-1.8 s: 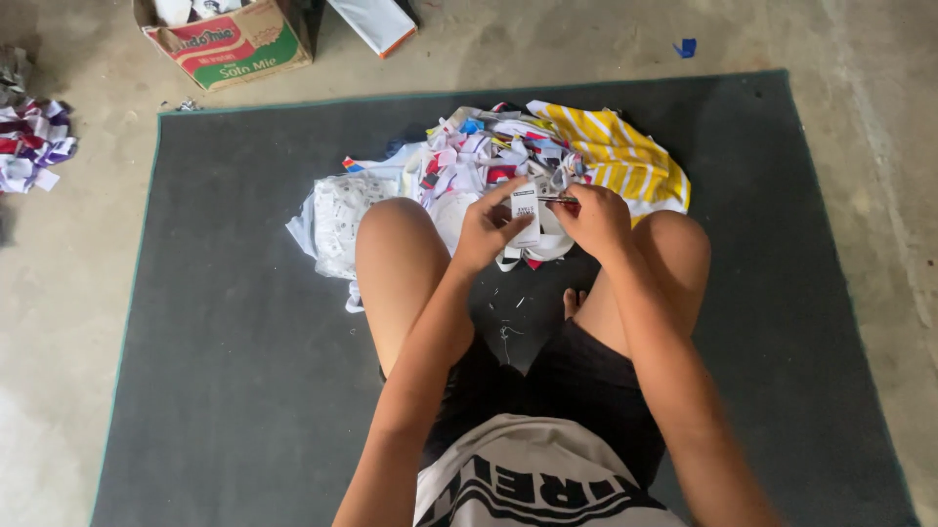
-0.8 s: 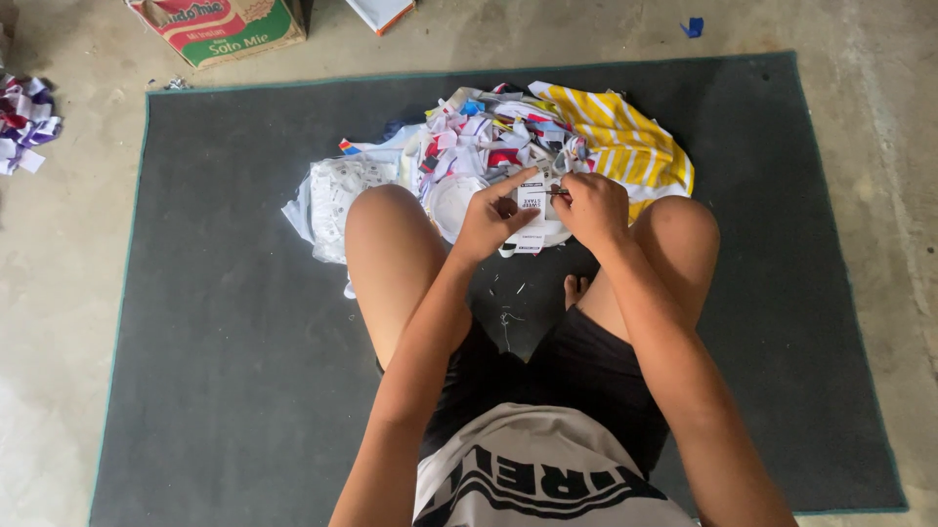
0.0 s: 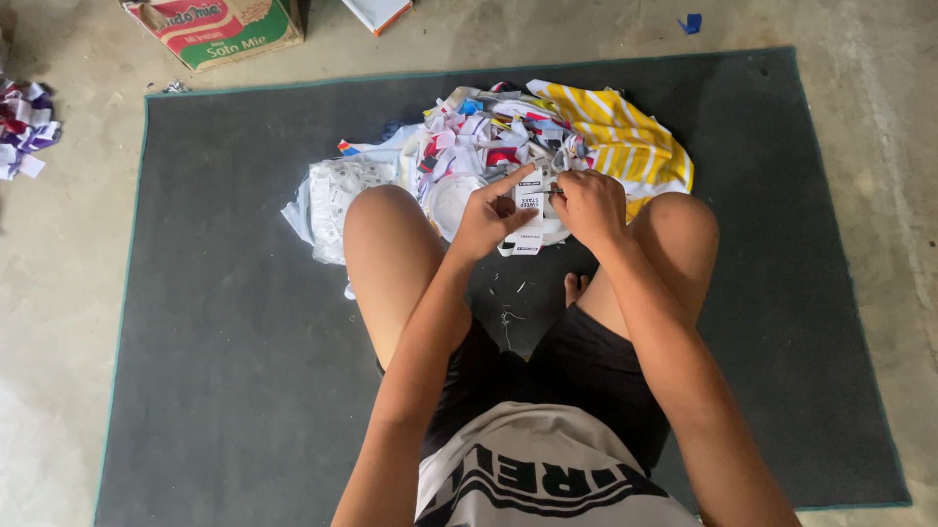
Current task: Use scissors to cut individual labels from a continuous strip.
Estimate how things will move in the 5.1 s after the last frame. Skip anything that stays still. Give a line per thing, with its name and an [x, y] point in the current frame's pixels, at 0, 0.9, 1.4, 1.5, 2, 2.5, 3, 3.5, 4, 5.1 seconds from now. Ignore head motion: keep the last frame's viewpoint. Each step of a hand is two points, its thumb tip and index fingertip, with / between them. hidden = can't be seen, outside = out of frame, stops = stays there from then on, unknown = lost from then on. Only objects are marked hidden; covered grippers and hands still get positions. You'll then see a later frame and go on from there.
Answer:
small thread snip scissors: [551, 189] [550, 189] [592, 165] [594, 154] [683, 143] [664, 139] [627, 148] [624, 147] [615, 152] [565, 190]
continuous white label strip: [529, 208] [531, 208] [526, 180] [534, 181] [596, 176] [597, 161] [573, 173] [563, 186] [558, 221] [525, 215]
cut white label: hidden hidden [524, 234] [528, 236] [526, 278] [462, 215] hidden hidden hidden hidden
left hand: [533, 212]/[531, 166] [536, 215]/[536, 166] [530, 211]/[527, 159] [534, 216]/[535, 166] [540, 261]/[560, 227] [467, 219]/[461, 202] [506, 192]/[498, 174] [558, 227]/[550, 199] [551, 227]/[560, 198] [523, 217]/[526, 173]
right hand: [557, 191]/[568, 196] [555, 194]/[563, 195] [568, 167]/[577, 181] [561, 171]/[555, 163] [643, 137]/[642, 133] [623, 141]/[629, 127] [592, 159]/[590, 144] [589, 158]/[574, 146] [586, 165]/[590, 158] [570, 198]/[585, 199]

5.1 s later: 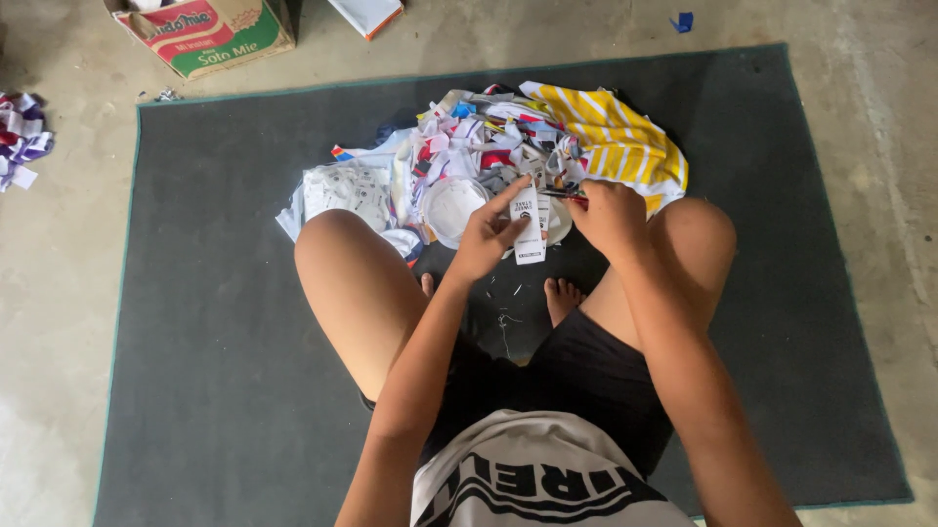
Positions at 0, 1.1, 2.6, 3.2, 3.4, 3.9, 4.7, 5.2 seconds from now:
continuous white label strip: [526, 220] [535, 231] [534, 230] [535, 231] [535, 232] [536, 233] [534, 232] [547, 213]
left hand: [525, 222]/[527, 178] [535, 240]/[537, 193] [535, 241]/[535, 188] [534, 241]/[534, 188] [536, 242]/[537, 189] [537, 241]/[537, 188] [532, 242]/[533, 187] [544, 261]/[559, 217]
right hand: [571, 202]/[586, 202] [565, 209]/[573, 212] [567, 206]/[577, 207] [569, 207]/[576, 208] [567, 208]/[576, 209] [565, 209]/[573, 210] [560, 211]/[567, 211] [556, 196]/[544, 173]

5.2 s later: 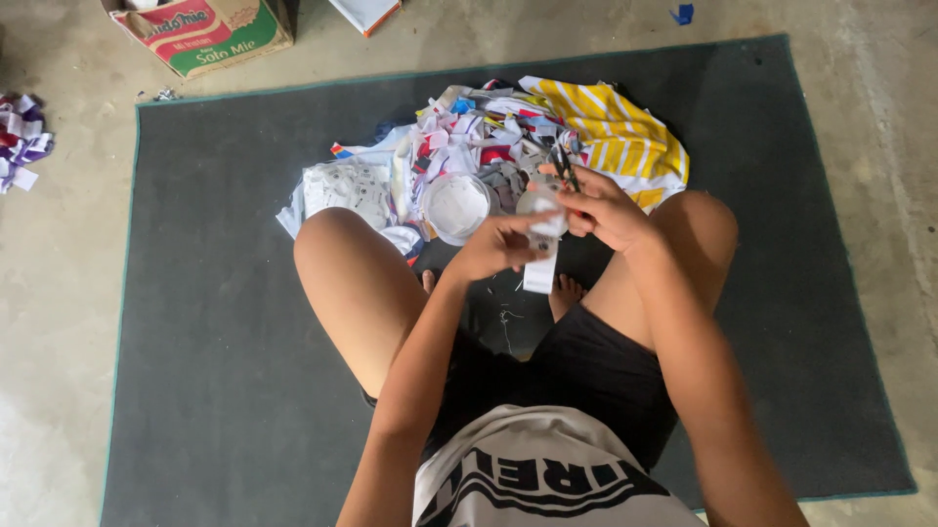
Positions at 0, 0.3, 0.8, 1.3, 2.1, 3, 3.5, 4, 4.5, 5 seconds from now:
small thread snip scissors: [567, 174] [658, 148] [633, 131] [604, 151] [571, 173] [560, 176] [571, 199] [579, 201] [563, 175] [557, 187]
continuous white label strip: [545, 209] [591, 189] [601, 171] [588, 169] [549, 207] [544, 224] [547, 212] [551, 215] [536, 209] [523, 217]
cut white label: [539, 271] [517, 290] [472, 215] [461, 201] hidden hidden hidden hidden hidden hidden
left hand: [543, 257]/[557, 213] [525, 280]/[553, 253] [494, 230]/[482, 213] [470, 206]/[448, 181] [556, 225]/[553, 209] [549, 226]/[541, 224] [552, 228]/[548, 229] [549, 232]/[552, 231] [536, 235]/[535, 241] [524, 215]/[523, 223]
right hand: [555, 192]/[542, 169] [642, 133]/[639, 127] [599, 145]/[605, 139] [574, 161]/[580, 154] [549, 183]/[569, 189] [539, 194]/[550, 192] [549, 215]/[561, 221] [558, 211]/[547, 208] [545, 195]/[549, 195] [541, 199]/[552, 186]

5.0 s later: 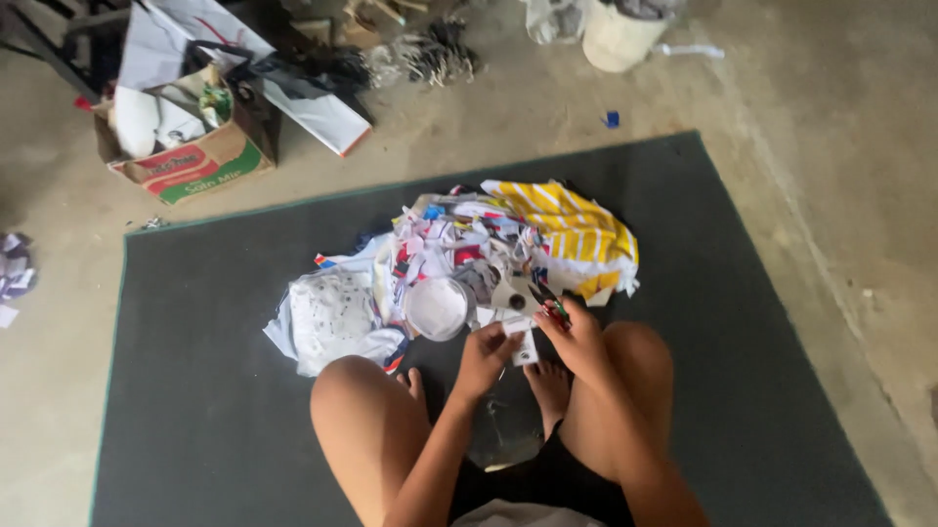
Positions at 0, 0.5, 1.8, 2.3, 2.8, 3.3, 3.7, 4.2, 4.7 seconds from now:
small thread snip scissors: [551, 305] [538, 264] [551, 261] stops
continuous white label strip: [519, 334] [491, 283] [518, 269] [528, 281] stops
left hand: [520, 333]/[519, 341] [501, 289]/[491, 252] [523, 286]/[514, 234] [536, 285]/[538, 242] stops
right hand: [536, 316]/[546, 303] [520, 269]/[532, 271] [557, 260]/[570, 270] stops

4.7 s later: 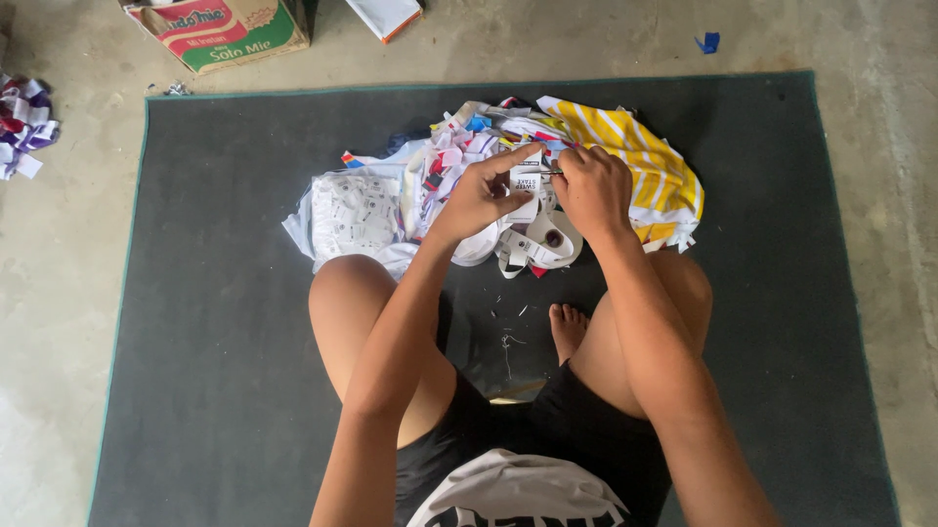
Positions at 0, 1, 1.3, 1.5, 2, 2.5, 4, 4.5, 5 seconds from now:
small thread snip scissors: [551, 173] [596, 155] [632, 131] [646, 132] [611, 137] [640, 117] [550, 159] [558, 176] [553, 176]
continuous white label strip: [525, 186] [538, 201] [559, 177] [568, 175] [557, 177] [552, 174] [529, 223] stops
cut white label: hidden hidden [512, 235] [486, 232] hidden hidden hidden hidden hidden
left hand: [531, 197]/[540, 142] [542, 221]/[560, 169] [517, 228]/[534, 188] [488, 230]/[481, 192] [517, 150]/[511, 133] [539, 201]/[532, 135] [550, 170]/[547, 174] [545, 159]/[500, 187] [547, 166]/[542, 169]
right hand: [560, 171]/[569, 179] [572, 157]/[550, 145] [592, 127]/[580, 123] [607, 125]/[597, 121] [576, 144]/[567, 136] [598, 119]/[586, 109] [548, 185]/[547, 182] [765, 316]/[837, 259] [748, 306]/[738, 304]

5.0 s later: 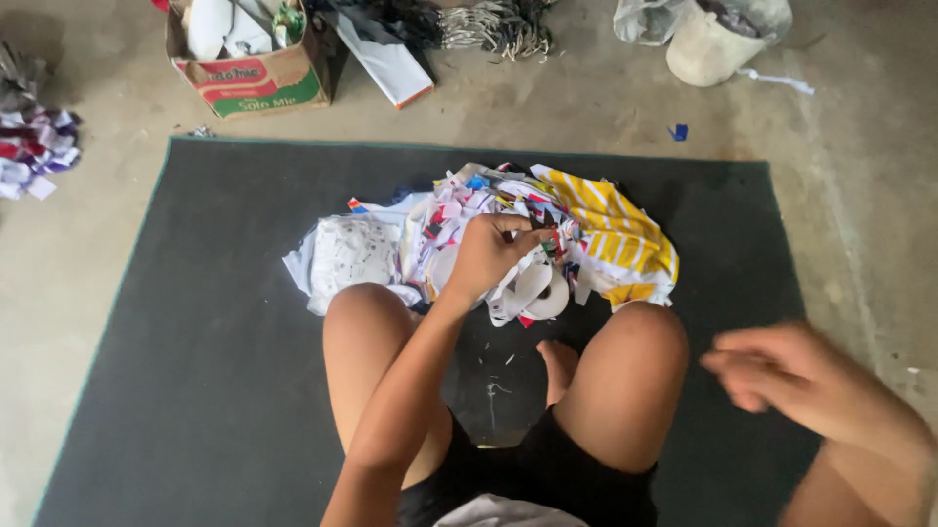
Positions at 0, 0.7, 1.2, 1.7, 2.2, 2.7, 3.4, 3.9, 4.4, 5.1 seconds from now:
small thread snip scissors: [548, 240] [541, 225] [547, 229] [565, 225] [589, 217] [575, 228] [564, 230] stops
continuous white label strip: [522, 281] [521, 282] [525, 279] [527, 279] [512, 260] [524, 234] [536, 253] stops
left hand: [543, 231]/[539, 233] [545, 221]/[507, 242] [539, 220]/[539, 221] [549, 229]/[553, 222] [530, 218]/[543, 209] [532, 229]/[539, 186] [544, 242]/[555, 200] [537, 245]/[547, 208] stops
right hand: [722, 368]/[713, 366] [665, 321]/[646, 294] [581, 284]/[581, 256] [549, 240]/[552, 235] [577, 225]/[590, 218] [561, 235]/[579, 238] [563, 231]/[573, 235] stops

